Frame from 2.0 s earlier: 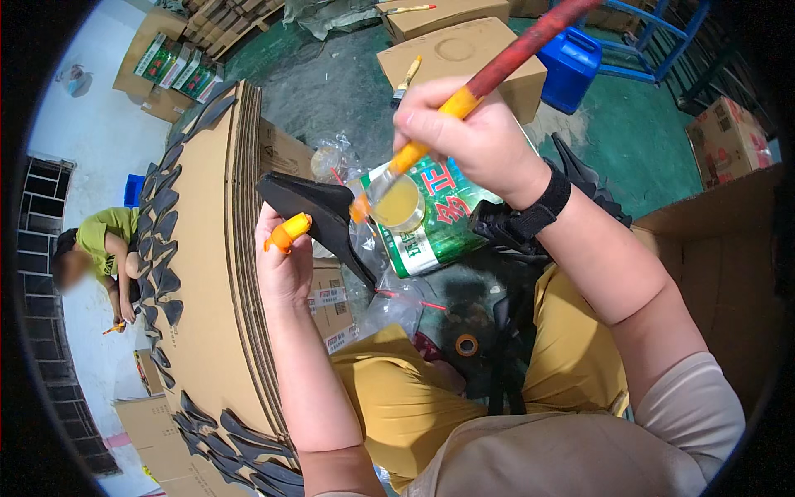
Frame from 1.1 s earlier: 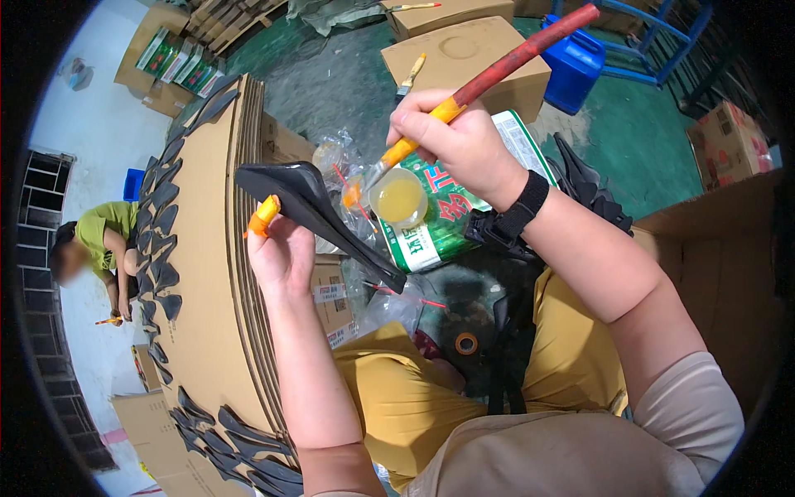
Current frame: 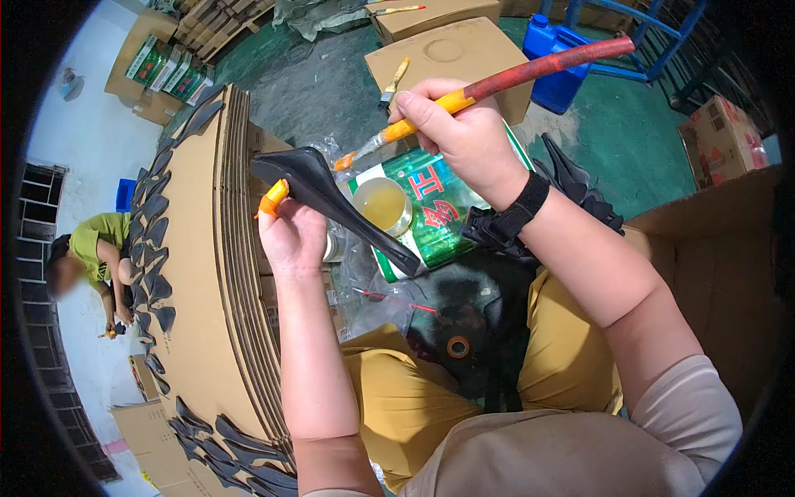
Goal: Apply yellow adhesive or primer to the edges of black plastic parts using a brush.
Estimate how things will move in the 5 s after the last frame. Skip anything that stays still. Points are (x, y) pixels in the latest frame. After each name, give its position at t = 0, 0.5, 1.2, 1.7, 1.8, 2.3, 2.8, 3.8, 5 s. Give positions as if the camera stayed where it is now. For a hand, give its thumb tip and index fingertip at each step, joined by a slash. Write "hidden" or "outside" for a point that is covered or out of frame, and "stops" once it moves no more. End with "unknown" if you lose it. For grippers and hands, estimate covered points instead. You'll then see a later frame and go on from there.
red and yellow long-handled brush: (472, 94) (449, 114) (449, 108) (424, 116) (424, 118) (429, 123) (463, 106) (460, 111) (495, 80)
black forked plastic part: (333, 203) (324, 210) (320, 216) (316, 221) (311, 222) (268, 224) (263, 208) (264, 212) (292, 176)
left hand: (267, 190)/(287, 164) (262, 194)/(280, 169) (260, 197)/(279, 172) (257, 196)/(272, 174) (249, 197)/(266, 174) (207, 226)/(216, 201) (210, 234)/(214, 211) (213, 231)/(219, 213) (269, 203)/(260, 175)
right hand: (401, 100)/(401, 122) (380, 137)/(382, 154) (382, 117)/(381, 142) (369, 143)/(373, 170) (370, 154)/(372, 172) (383, 144)/(382, 170) (416, 116)/(405, 127) (402, 130)/(397, 139) (434, 82)/(422, 107)

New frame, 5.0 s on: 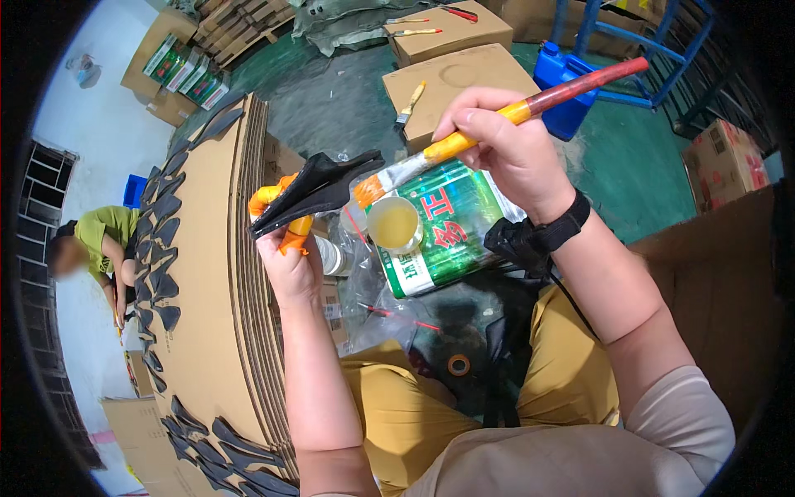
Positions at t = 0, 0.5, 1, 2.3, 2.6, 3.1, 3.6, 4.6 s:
red and yellow long-handled brush: (512, 114) (511, 117) (488, 124) (499, 124) (499, 127) (482, 140) (366, 223) (345, 286)
black forked plastic part: (314, 189) (317, 186) (309, 190) (282, 184) (277, 191) (245, 213) (306, 199) (323, 310)
left hand: (291, 213)/(283, 186) (291, 222)/(275, 191) (278, 231)/(266, 203) (239, 233)/(237, 213) (238, 230)/(242, 213) (222, 243)/(213, 234) (329, 203)/(277, 186) (304, 325)/(245, 268)
right hand: (457, 113)/(446, 135) (456, 118)/(440, 136) (441, 121)/(427, 140) (457, 111)/(442, 126) (453, 114)/(441, 131) (436, 122)/(417, 127) (320, 221)/(348, 188) (325, 298)/(328, 258)

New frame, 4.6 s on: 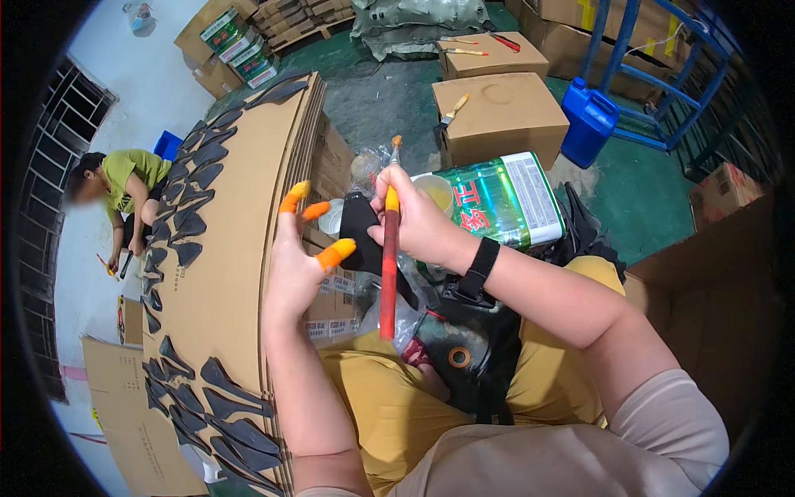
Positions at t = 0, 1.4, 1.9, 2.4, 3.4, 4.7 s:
red and yellow long-handled brush: (391, 224) (467, 140) (513, 93) (514, 101) (522, 103) (504, 98)
black forked plastic part: (366, 242) (363, 175) (405, 166) (412, 169) (389, 168) (371, 172)
left hand: (348, 250)/(304, 193) (348, 192)/(332, 173) (380, 183)/(369, 158) (384, 185)/(371, 158) (366, 185)/(345, 161) (344, 190)/(326, 166)
right hand: (370, 233)/(384, 196) (440, 159)/(445, 161) (478, 87)/(471, 108) (475, 99)/(469, 117) (480, 99)/(479, 115) (463, 101)/(458, 115)

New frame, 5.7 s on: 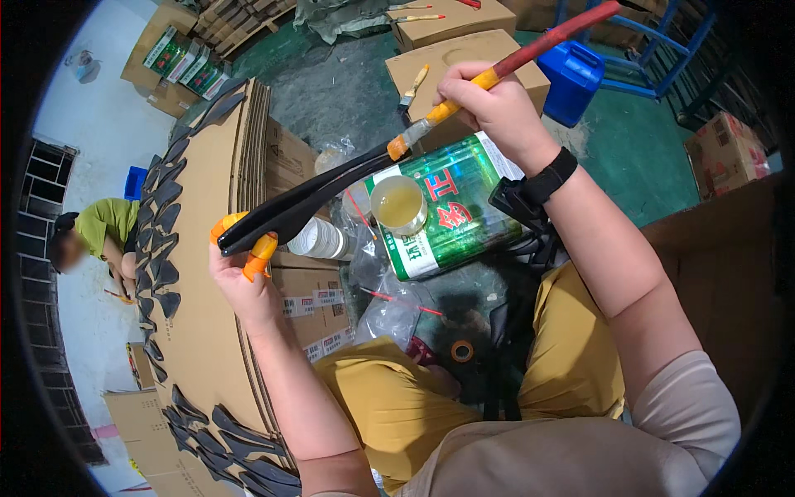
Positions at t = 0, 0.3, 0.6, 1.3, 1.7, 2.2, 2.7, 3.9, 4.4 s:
red and yellow long-handled brush: (493, 76) (474, 88) (418, 148) (458, 99) (447, 135) (448, 137) (456, 130) (503, 100) (492, 111)
black forked plastic part: (304, 201) (289, 207) (272, 212) (310, 197) (322, 194) (323, 195) (322, 198) (284, 232) (268, 239)
left hand: (269, 240)/(237, 216) (251, 242)/(229, 222) (233, 245)/(219, 217) (260, 215)/(257, 194) (268, 206)/(271, 191) (272, 205)/(275, 189) (266, 209)/(268, 193) (222, 272)/(204, 235) (209, 288)/(195, 249)
right hand: (441, 86)/(442, 103) (427, 103)/(428, 114) (392, 175)/(404, 175) (407, 120)/(415, 137) (393, 151)/(401, 156) (395, 153)/(405, 161) (392, 149)/(399, 156) (454, 111)/(453, 132) (436, 130)/(441, 151)

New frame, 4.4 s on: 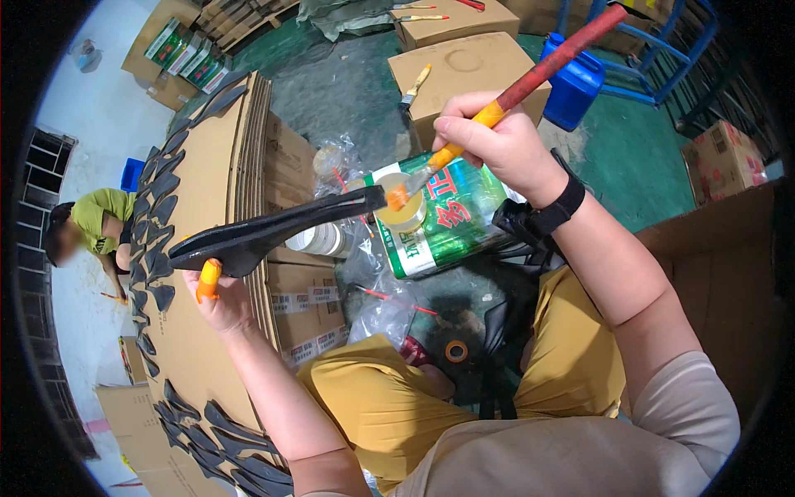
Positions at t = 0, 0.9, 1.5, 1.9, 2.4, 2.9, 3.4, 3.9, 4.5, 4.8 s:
red and yellow long-handled brush: (497, 109) (465, 69) (468, 78) (484, 70) (477, 81) (504, 71) (475, 79) (496, 74) (542, 77) (542, 104)
black forked plastic part: (266, 232) (313, 240) (346, 239) (351, 235) (353, 241) (351, 230) (347, 238) (338, 228) (266, 187) (238, 181)
left hand: (205, 280)/(192, 240) (307, 286)/(296, 281) (334, 296)/(339, 285) (337, 291)/(339, 284) (343, 286)/(341, 281) (330, 284)/(315, 283) (337, 277)/(322, 280) (301, 271)/(283, 264) (239, 243)/(216, 219) (220, 235)/(204, 226)
right hand: (442, 126)/(445, 148) (426, 89)/(423, 105) (432, 93)/(429, 111) (445, 82)/(442, 101) (443, 96)/(440, 120) (466, 87)/(465, 100) (440, 96)/(436, 121) (461, 94)/(465, 105) (489, 76)/(490, 85) (491, 96)/(483, 92)

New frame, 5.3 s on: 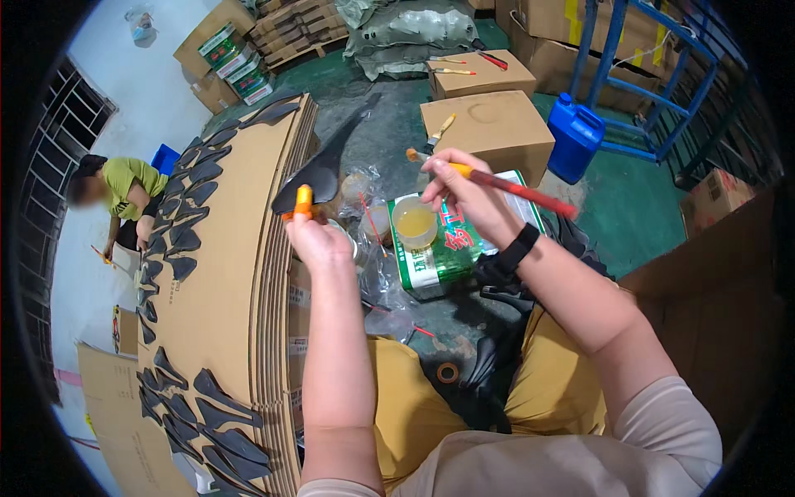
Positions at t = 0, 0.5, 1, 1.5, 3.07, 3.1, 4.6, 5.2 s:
red and yellow long-handled brush: (478, 176) (418, 177) (511, 125) (565, 185) (519, 219) (519, 219) (529, 227) (566, 196)
black forked plastic part: (323, 168) (378, 150) (436, 129) (504, 183) (489, 218) (489, 218) (492, 219) (496, 221)
left hand: (297, 200)/(291, 193) (348, 185)/(337, 174) (409, 202)/(387, 159) (451, 251)/(455, 225) (465, 268)/(477, 254) (465, 267)/(478, 254) (468, 256)/(479, 246) (466, 259)/(477, 247)
right hand: (438, 163)/(429, 171) (385, 181)/(407, 172) (475, 132)/(488, 130) (539, 189)/(550, 176) (518, 220)/(521, 203) (518, 220)/(521, 203) (523, 235)/(518, 212) (539, 177)/(538, 166)

